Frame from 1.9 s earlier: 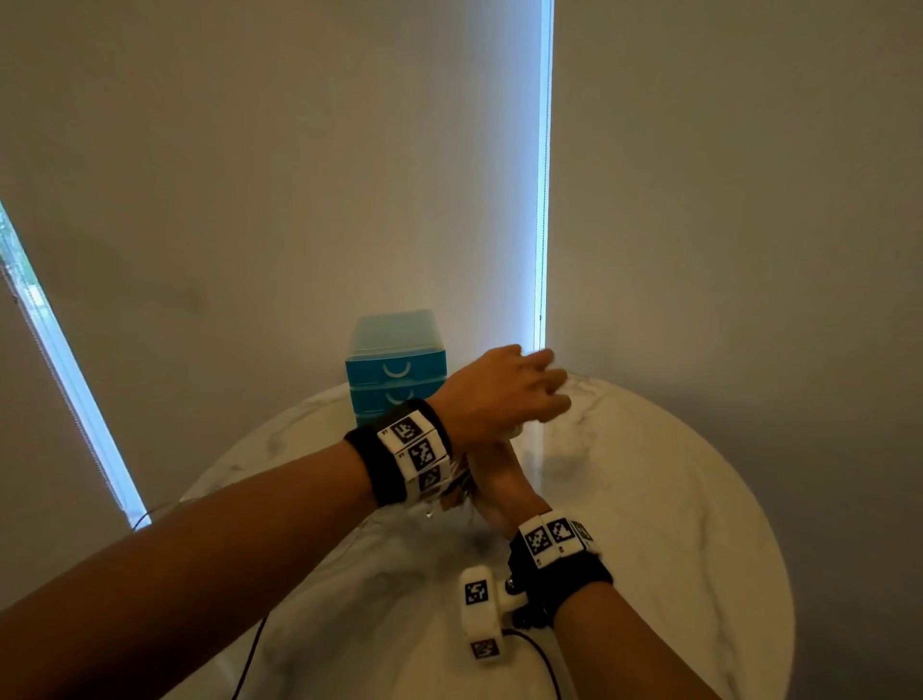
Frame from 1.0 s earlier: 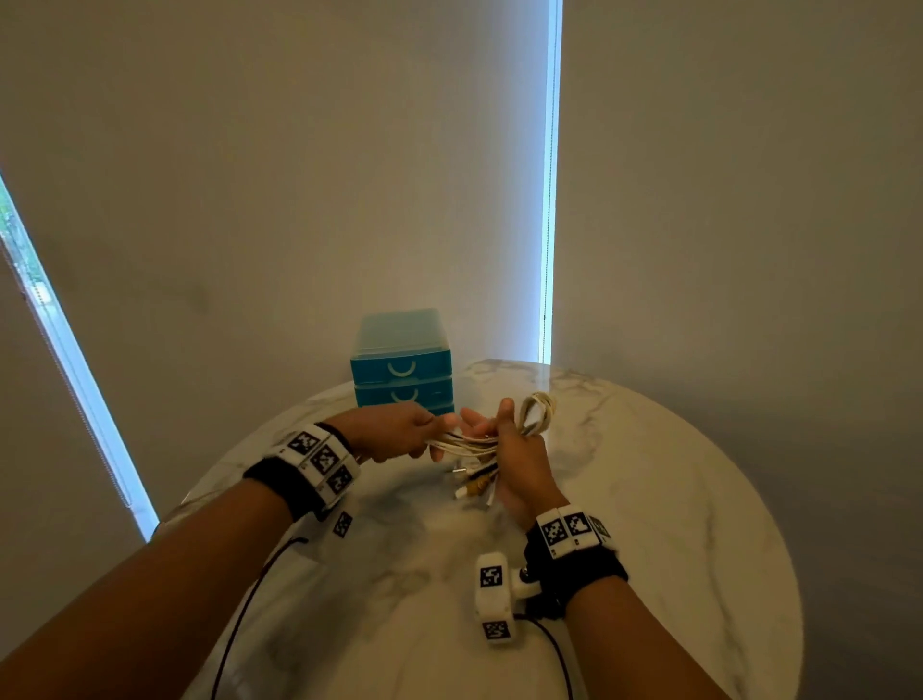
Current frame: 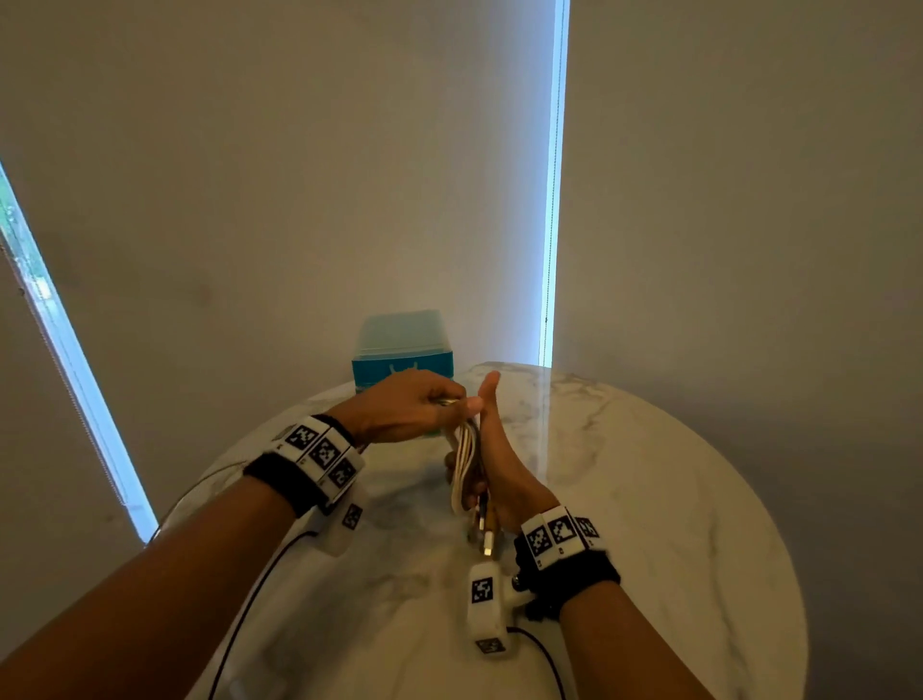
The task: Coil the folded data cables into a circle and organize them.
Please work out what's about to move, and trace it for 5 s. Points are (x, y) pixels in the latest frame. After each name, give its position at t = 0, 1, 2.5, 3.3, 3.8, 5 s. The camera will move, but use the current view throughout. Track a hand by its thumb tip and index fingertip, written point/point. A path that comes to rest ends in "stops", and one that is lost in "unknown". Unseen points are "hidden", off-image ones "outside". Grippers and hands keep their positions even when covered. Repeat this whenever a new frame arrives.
bundle of white and black data cables: (466, 462) (475, 467) (496, 455) (520, 435) (572, 446) (458, 481)
left hand: (480, 399)/(462, 430) (473, 432)/(496, 418) (501, 407)/(524, 397) (472, 443)/(456, 459) (504, 439)/(500, 430) (475, 435)/(466, 423)
right hand: (496, 374)/(440, 423) (452, 478)/(460, 470) (459, 436)/(459, 470) (532, 386)/(518, 413) (542, 419)/(557, 434) (421, 492)/(448, 487)

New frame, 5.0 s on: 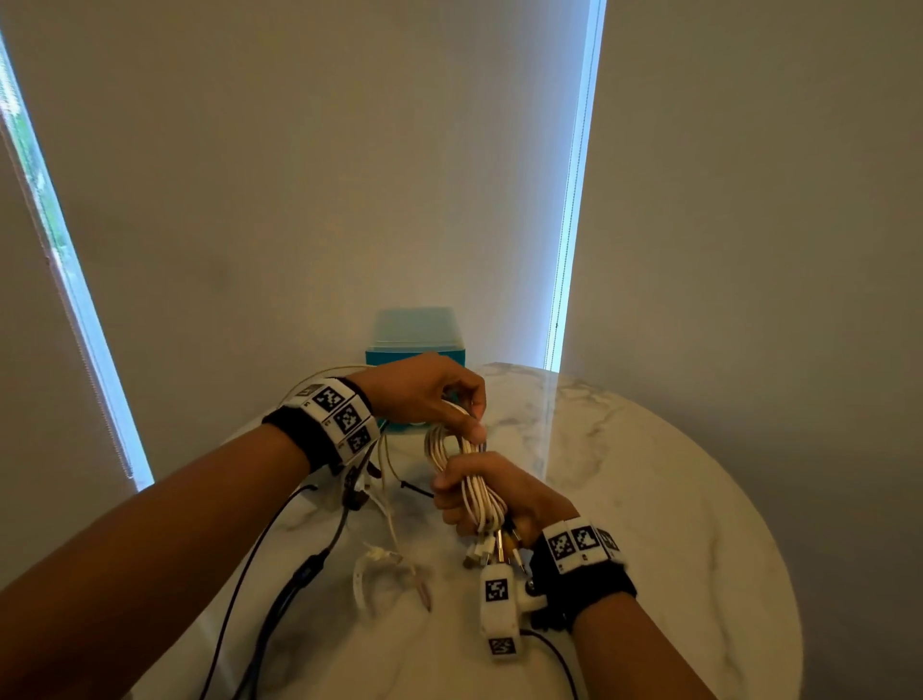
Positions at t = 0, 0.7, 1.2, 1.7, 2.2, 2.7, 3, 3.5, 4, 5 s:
bundle of white and black data cables: (469, 476) (480, 476) (492, 452) (495, 456) (489, 462) (554, 439) (576, 440) (550, 444) (560, 439) (483, 477)
left hand: (488, 433)/(479, 420) (465, 449)/(499, 443) (492, 420)/(501, 421) (508, 416)/(524, 414) (506, 389)/(509, 392) (542, 430)/(525, 425) (532, 456)/(524, 459) (530, 471)/(526, 445) (515, 442)/(512, 436) (480, 455)/(460, 481)
right hand: (433, 485)/(458, 482) (454, 486)/(459, 489) (449, 433)/(458, 420) (447, 433)/(456, 421) (448, 445)/(446, 466) (538, 400)/(533, 415) (560, 411)/(551, 422) (541, 417)/(534, 421) (549, 420)/(538, 428) (442, 507)/(446, 478)

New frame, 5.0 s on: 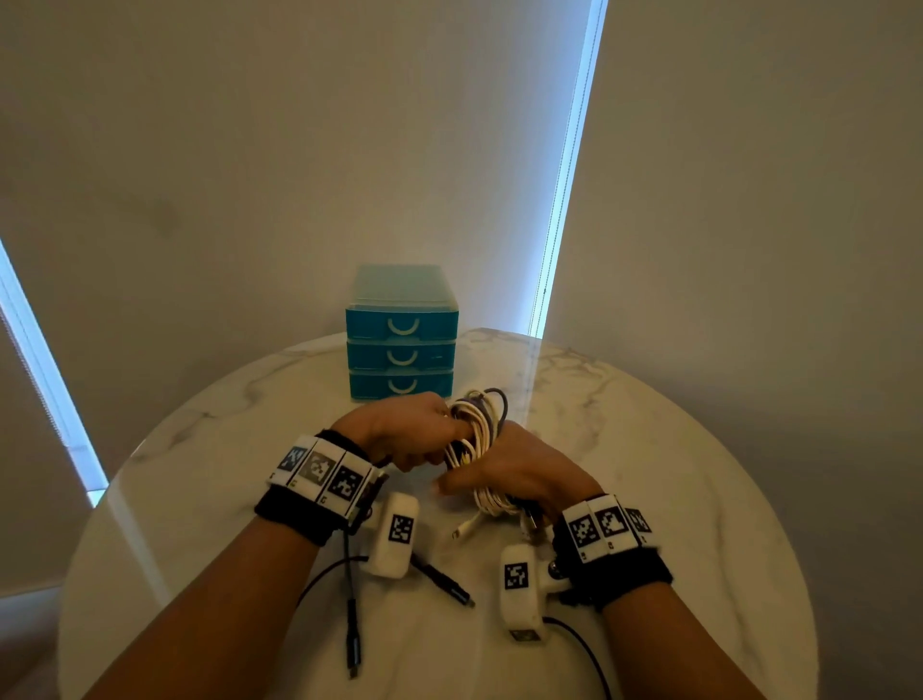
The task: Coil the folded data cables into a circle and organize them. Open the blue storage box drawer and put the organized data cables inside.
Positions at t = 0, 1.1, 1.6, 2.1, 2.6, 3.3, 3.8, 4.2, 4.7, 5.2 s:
bundle of white and black data cables: (482, 450) (530, 419) (522, 420) (547, 413) (558, 413) (527, 421) (505, 433) (492, 425) (478, 399) (460, 392)
left hand: (478, 427)/(455, 454) (489, 359)/(486, 371) (502, 372)/(508, 384) (532, 411)/(541, 383) (534, 442)/(524, 418) (494, 407)/(484, 432) (467, 408)/(460, 431) (480, 376)/(466, 407) (406, 315)/(405, 314) (412, 335)/(400, 339)
right hand: (437, 484)/(440, 452) (503, 374)/(493, 408) (503, 362)/(482, 395) (519, 369)/(514, 383) (538, 380)/(540, 386) (496, 395)/(497, 399) (473, 425)/(472, 438) (448, 444)/(457, 416) (447, 389)/(446, 397) (429, 372)/(425, 375)

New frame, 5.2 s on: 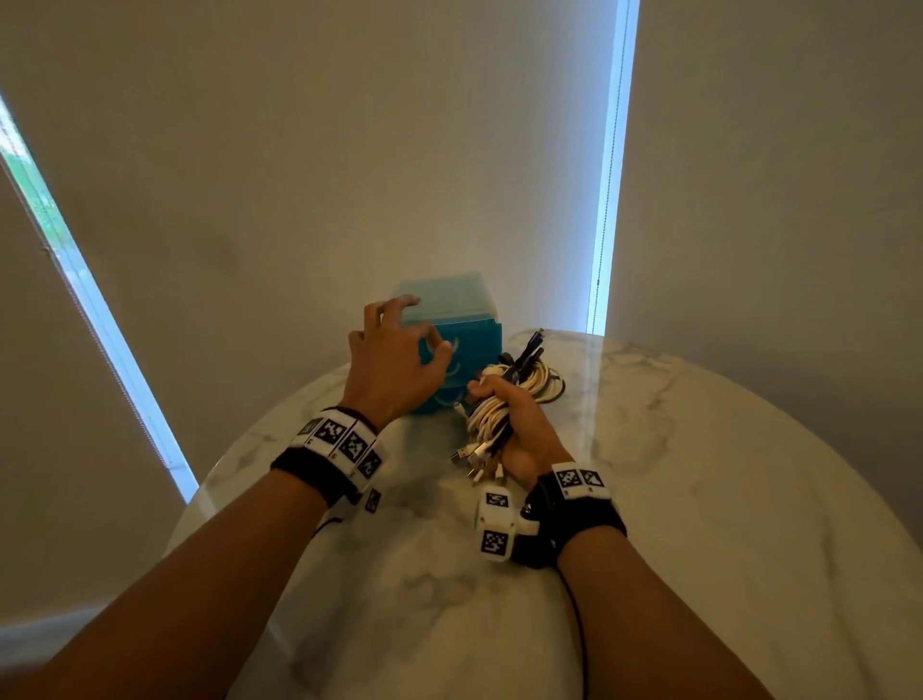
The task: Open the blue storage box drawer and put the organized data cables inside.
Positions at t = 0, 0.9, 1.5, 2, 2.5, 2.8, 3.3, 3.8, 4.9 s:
bundle of white and black data cables: (505, 404) (563, 392) (619, 375) (550, 266) (525, 353) (534, 358) (542, 364) (527, 364) (524, 364)
blue plastic drawer with white handle: (453, 335) (457, 382) (479, 385) (537, 390) (548, 398) stops
blue translucent storage box: (447, 346) (445, 350) (451, 347) (441, 363) (438, 371) stops
left hand: (449, 349)/(438, 353) (398, 346)/(412, 320) (414, 342)/(409, 318) (442, 362)/(431, 350) (435, 362)/(442, 344) (461, 358)/(459, 358) (493, 306)/(473, 313) (508, 323)/(507, 313) (500, 327)/(509, 311)
right hand: (471, 385)/(468, 388) (525, 376)/(521, 379) (580, 358)/(578, 364) (519, 305)/(526, 272) (526, 395)/(539, 371) (515, 397)/(534, 341) (498, 326)/(535, 355) (482, 347)/(498, 336) (512, 343)/(512, 319)

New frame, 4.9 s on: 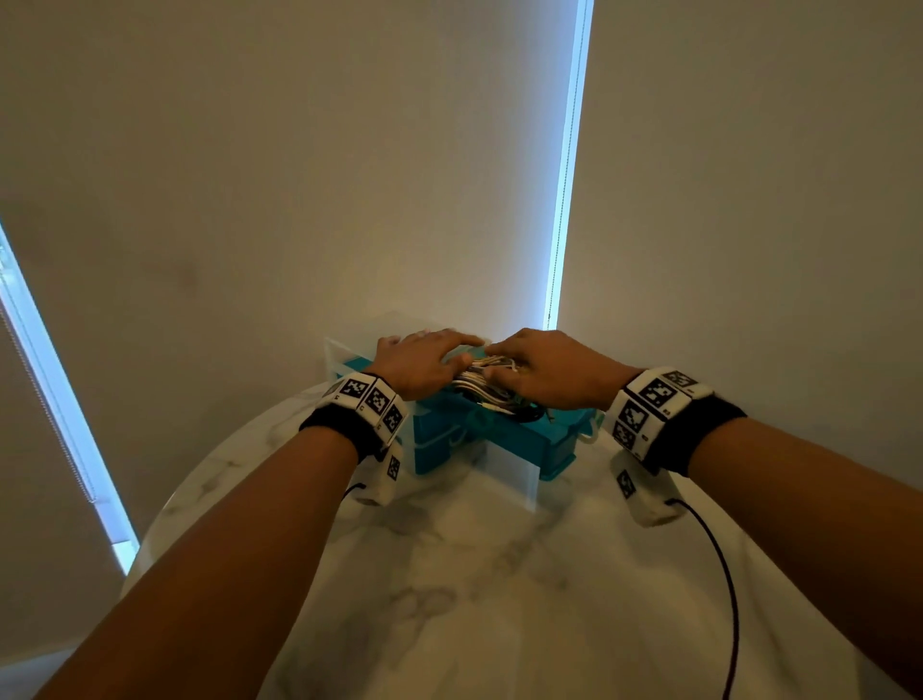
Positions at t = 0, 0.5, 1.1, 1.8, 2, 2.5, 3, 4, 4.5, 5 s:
bundle of white and black data cables: (495, 387) (492, 384) (485, 386) (474, 377) (483, 379) (483, 372) (477, 373) (469, 370) (462, 366) (472, 370)
blue plastic drawer with white handle: (515, 419) (515, 419) (495, 410) (476, 399) (480, 400) (480, 392) (470, 392) (461, 391) (446, 388) (467, 385)
blue translucent storage box: (408, 395) (408, 395) (408, 395) (410, 390) (412, 391) (415, 387) (416, 390) (419, 389) (415, 391) (443, 393)
left hand: (471, 353)/(478, 339) (474, 346)/(480, 337) (470, 353)/(472, 334) (456, 356)/(464, 330) (455, 361)/(465, 330) (457, 357)/(464, 327) (472, 354)/(468, 331) (477, 363)/(458, 327) (467, 359)/(457, 331) (482, 396)/(477, 343)
right hand: (486, 368)/(483, 346) (488, 364)/(491, 371) (533, 486)/(483, 364) (499, 444)/(478, 368) (499, 444)/(482, 362) (510, 440)/(489, 357) (489, 435)/(489, 359) (478, 428)/(482, 366) (469, 416)/(476, 364) (497, 423)/(486, 336)

